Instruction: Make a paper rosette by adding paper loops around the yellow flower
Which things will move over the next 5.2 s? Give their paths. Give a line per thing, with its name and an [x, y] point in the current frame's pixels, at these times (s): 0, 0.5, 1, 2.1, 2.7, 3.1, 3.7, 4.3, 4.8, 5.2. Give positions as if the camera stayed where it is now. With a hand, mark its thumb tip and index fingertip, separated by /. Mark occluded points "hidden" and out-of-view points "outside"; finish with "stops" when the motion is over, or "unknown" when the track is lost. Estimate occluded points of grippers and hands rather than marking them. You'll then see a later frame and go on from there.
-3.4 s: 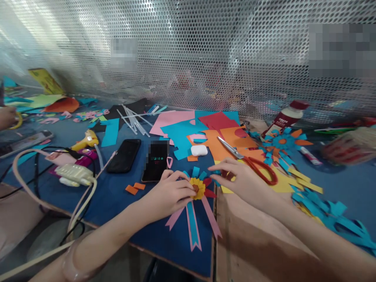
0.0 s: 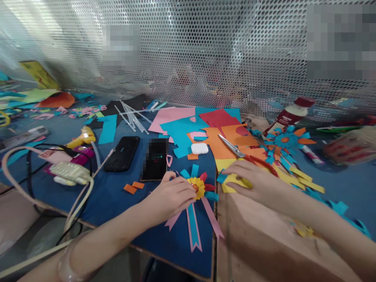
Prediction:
blue paper loop: [222, 178] [208, 169] [209, 162] [201, 166] hidden hidden [206, 163] [208, 169] [209, 168] [191, 164]
left hand: [195, 198]/[197, 197] [195, 198]/[198, 200] [194, 196]/[196, 199] [193, 196]/[195, 198] [193, 195]/[195, 199] [193, 196]/[195, 199] [193, 198]/[196, 198] [195, 201]/[200, 195] [175, 174]/[176, 171] [170, 178]/[175, 176]
right hand: [226, 183]/[221, 178] [216, 166]/[209, 165] [202, 166]/[196, 162] [198, 166]/[190, 168] [181, 175]/[182, 174] [184, 174]/[185, 174] [197, 166]/[195, 166] [200, 159]/[199, 162] [209, 162]/[214, 161] [187, 168]/[190, 164]

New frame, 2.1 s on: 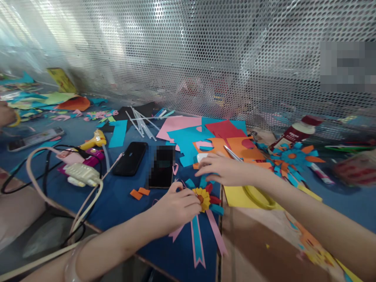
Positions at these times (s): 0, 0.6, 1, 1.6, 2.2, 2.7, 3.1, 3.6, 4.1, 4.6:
blue paper loop: [207, 177] hidden hidden [212, 174] [213, 180] [215, 180] [197, 174] [182, 188] stops
left hand: [198, 207]/[200, 210] [198, 206]/[200, 211] [198, 207]/[200, 210] [198, 210]/[201, 210] [201, 213]/[205, 207] [181, 183]/[182, 180] [176, 186]/[180, 184] [170, 178]/[173, 170] [178, 191]/[192, 182] [181, 188]/[187, 187]
right hand: [204, 177]/[195, 178] [187, 185]/[187, 184] [190, 184]/[190, 184] [203, 176]/[201, 176] [207, 170]/[205, 172] [215, 173]/[220, 172] [194, 178]/[196, 175] [184, 189]/[185, 184] [206, 200]/[203, 199] [206, 206]/[211, 211]

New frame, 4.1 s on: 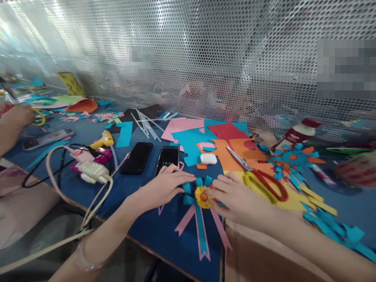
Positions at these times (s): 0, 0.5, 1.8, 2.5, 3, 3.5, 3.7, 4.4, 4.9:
left hand: [184, 188]/[196, 180] [186, 186]/[192, 185] [190, 191]/[193, 182] [187, 204]/[182, 199] [188, 204]/[184, 199] [183, 208]/[178, 195] [178, 210]/[173, 193] [203, 244]/[205, 223] [211, 253]/[210, 223]
right hand: [210, 196]/[207, 196] [210, 202]/[215, 207] [212, 203]/[214, 208] [212, 204]/[215, 209] [211, 203]/[213, 208] [219, 192]/[214, 197] [217, 197]/[210, 201] [213, 201]/[208, 202] [212, 201]/[208, 202]

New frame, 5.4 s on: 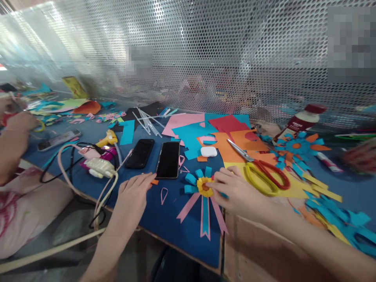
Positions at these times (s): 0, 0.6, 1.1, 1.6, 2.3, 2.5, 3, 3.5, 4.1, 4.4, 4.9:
orange paper loop: [154, 182] [170, 181] [139, 159] [173, 186] [198, 203] [198, 203] [198, 198] stops
orange paper loop: hidden hidden hidden [199, 178] [213, 210] [215, 211] [217, 205] [215, 204] stops
left hand: [147, 185]/[156, 174] [167, 184]/[169, 178] [142, 165]/[137, 155] [171, 193]/[175, 186] [199, 206]/[200, 202] [196, 208]/[199, 197] [197, 204]/[199, 202] [197, 203]/[201, 201] [197, 202]/[202, 200] [198, 202]/[202, 199] [194, 203]/[198, 198]
right hand: [214, 187]/[207, 189] [215, 191]/[210, 191] [139, 195]/[139, 191] [194, 181]/[190, 180] [220, 204]/[217, 207] [220, 216]/[220, 209] [222, 209]/[227, 211] [218, 204]/[225, 208] [220, 203]/[222, 206] [220, 202]/[222, 205] [219, 205]/[227, 211]

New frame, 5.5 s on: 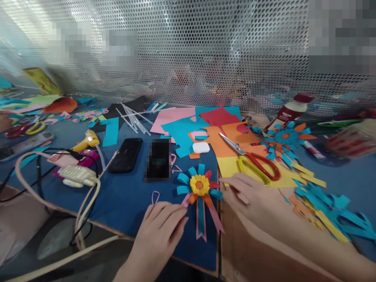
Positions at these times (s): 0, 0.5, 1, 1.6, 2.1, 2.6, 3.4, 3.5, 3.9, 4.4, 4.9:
left hand: [184, 218]/[190, 213] [196, 230]/[203, 221] [194, 224]/[201, 216] [193, 224]/[200, 216] unknown
right hand: [231, 187]/[220, 183] [216, 167]/[199, 162] [219, 167]/[202, 161] [224, 165]/[213, 157] unknown

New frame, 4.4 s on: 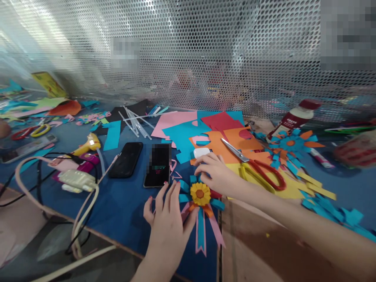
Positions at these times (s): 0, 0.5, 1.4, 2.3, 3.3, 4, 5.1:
thin pink paper loop: [173, 165] [173, 164] [181, 178] [186, 182] [186, 180] [186, 176] [184, 180]
left hand: [192, 204]/[182, 184] [187, 204]/[173, 181] [171, 211]/[165, 188] [153, 219]/[140, 199] [149, 218]/[142, 200] [152, 215]/[148, 197] [155, 214]/[153, 197]
right hand: [202, 173]/[198, 179] [176, 160]/[177, 160] [184, 175]/[186, 175] [188, 178]/[191, 177] [184, 171]/[187, 174] [185, 173]/[187, 175] [182, 179]/[186, 180]

